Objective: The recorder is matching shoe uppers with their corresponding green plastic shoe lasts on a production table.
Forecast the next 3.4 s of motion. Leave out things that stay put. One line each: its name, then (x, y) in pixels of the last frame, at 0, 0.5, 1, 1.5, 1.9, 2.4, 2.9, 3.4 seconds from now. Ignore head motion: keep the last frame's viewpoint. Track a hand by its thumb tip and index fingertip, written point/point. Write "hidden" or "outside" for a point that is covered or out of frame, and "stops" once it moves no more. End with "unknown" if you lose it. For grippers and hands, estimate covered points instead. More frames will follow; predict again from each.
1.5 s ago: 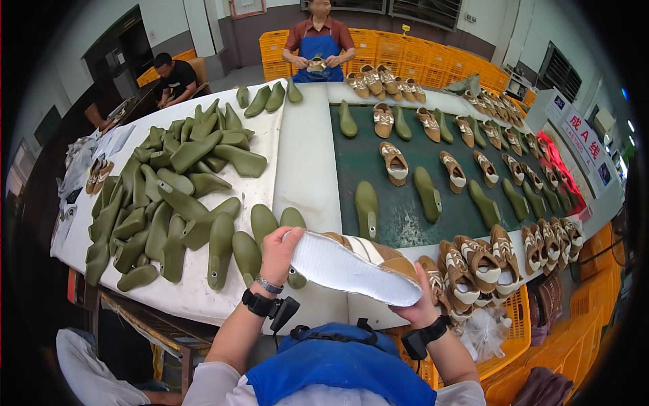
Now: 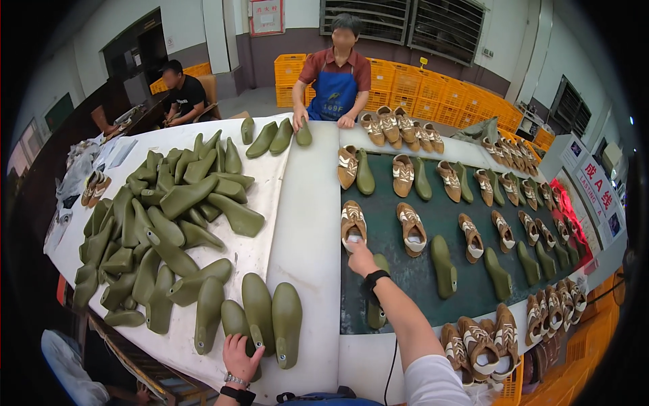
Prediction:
green plastic shoe last: (287, 323) (283, 325) (331, 355) (336, 351) (336, 346) (337, 340) stops
green plastic shoe last: (258, 312) (256, 314) (305, 340) (310, 336) (308, 333) (310, 331) stops
green plastic shoe last: (237, 331) (241, 333) (284, 350) (284, 350) (284, 350) (284, 350) (281, 341) (280, 337)
green plastic shoe last: (209, 314) (209, 314) (209, 314) (258, 330) (254, 335) stops
green plastic shoe last: (200, 281) (200, 281) (200, 281) (200, 281) (207, 283) (231, 329) (231, 338) (231, 338)
left hand: (260, 350)/(244, 340) (257, 331)/(239, 318) (271, 337)/(250, 315) (274, 352)/(256, 339) (197, 290)/(183, 274) (234, 339)/(222, 343) (307, 376)/(299, 357) (309, 372)/(296, 349)
right hand: (350, 256)/(344, 244) (256, 334)/(264, 305) (311, 363)/(321, 331) (312, 361)/(324, 328) (311, 361)/(323, 330) (301, 359)/(312, 330) (309, 366)/(313, 341) (307, 365)/(313, 341)

